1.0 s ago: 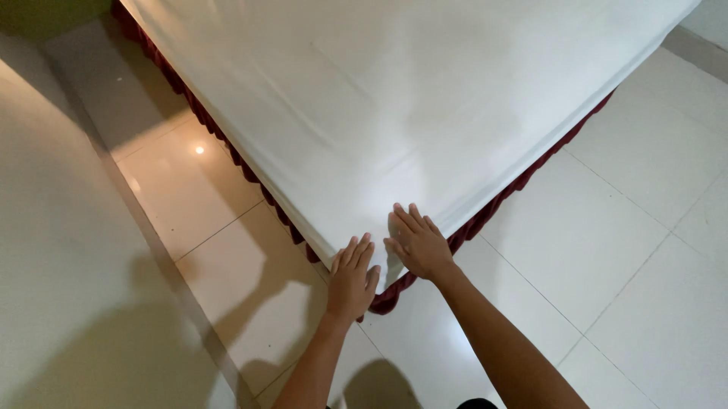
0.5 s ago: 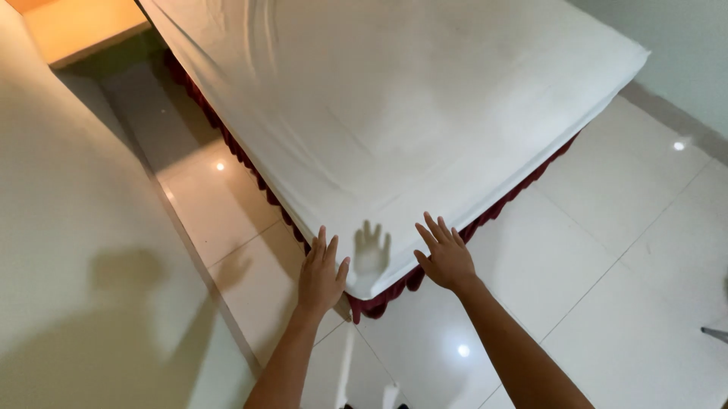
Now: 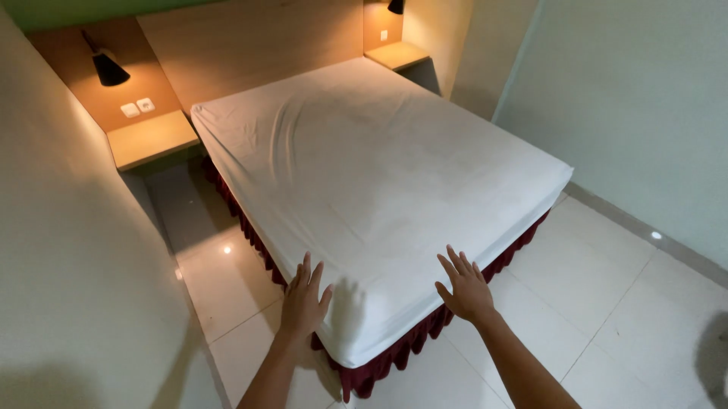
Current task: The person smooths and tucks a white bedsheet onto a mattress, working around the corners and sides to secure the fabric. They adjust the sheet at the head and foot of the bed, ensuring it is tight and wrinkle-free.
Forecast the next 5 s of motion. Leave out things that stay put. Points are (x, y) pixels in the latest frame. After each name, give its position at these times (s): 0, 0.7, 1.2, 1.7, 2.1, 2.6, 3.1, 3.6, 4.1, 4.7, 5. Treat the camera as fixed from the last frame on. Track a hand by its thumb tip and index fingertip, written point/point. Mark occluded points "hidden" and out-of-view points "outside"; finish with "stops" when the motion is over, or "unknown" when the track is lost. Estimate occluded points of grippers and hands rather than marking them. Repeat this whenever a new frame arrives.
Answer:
white bedsheet: (375, 182) (375, 182) (375, 182) (375, 182) (375, 182) (375, 182) (375, 182) (375, 182) (375, 182) (375, 182) (266, 143)
left hand: (331, 287)/(319, 262) (312, 313)/(296, 283) (238, 294)/(221, 266) (185, 256)/(170, 234) (174, 219)/(161, 200) (164, 175)/(149, 157) (154, 158)/(145, 144) (157, 142)/(151, 129) (178, 146)/(174, 137) (197, 170)/(197, 164) (202, 178)/(201, 172)
right hand: (437, 284)/(440, 256) (475, 290)/(478, 256) (405, 255)/(408, 225) (333, 227)/(338, 200) (300, 194)/(303, 172) (286, 152)/(286, 133) (262, 143)/(263, 127) (232, 140)/(233, 126) (227, 144)/(227, 134) (217, 167)/(221, 154) (214, 166)/(215, 158)

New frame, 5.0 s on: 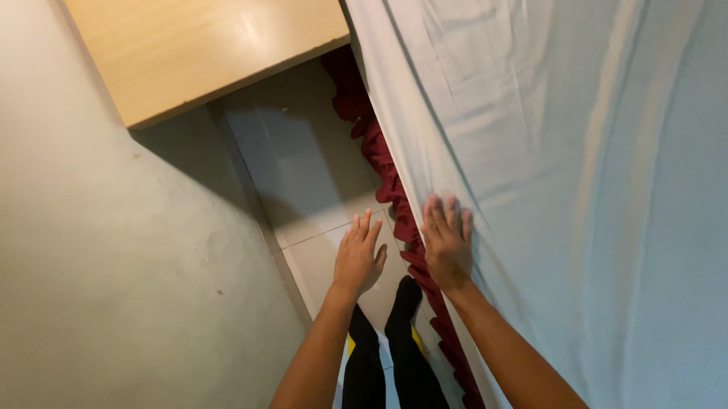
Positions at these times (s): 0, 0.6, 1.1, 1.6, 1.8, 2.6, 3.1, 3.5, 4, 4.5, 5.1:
white bedsheet: (580, 193) (577, 199) (551, 213) (532, 197) (526, 194) (568, 197) (641, 192) (710, 198) (630, 133) stops
left hand: (385, 247)/(379, 221) (384, 247)/(380, 222) (409, 232)/(414, 207) (424, 222)/(428, 211) (423, 220)/(428, 209) (396, 212)/(399, 190) (441, 223)/(446, 186) (468, 221)/(458, 185) (490, 255)/(480, 200) (665, 407)/(698, 288) unknown
right hand: (422, 230)/(426, 205) (397, 268)/(406, 236) (408, 252)/(425, 226) (409, 258)/(424, 232) (410, 257)/(426, 230) (399, 258)/(411, 226) (456, 231)/(482, 198) (475, 236)/(491, 197) (543, 279)/(561, 228) outside outside

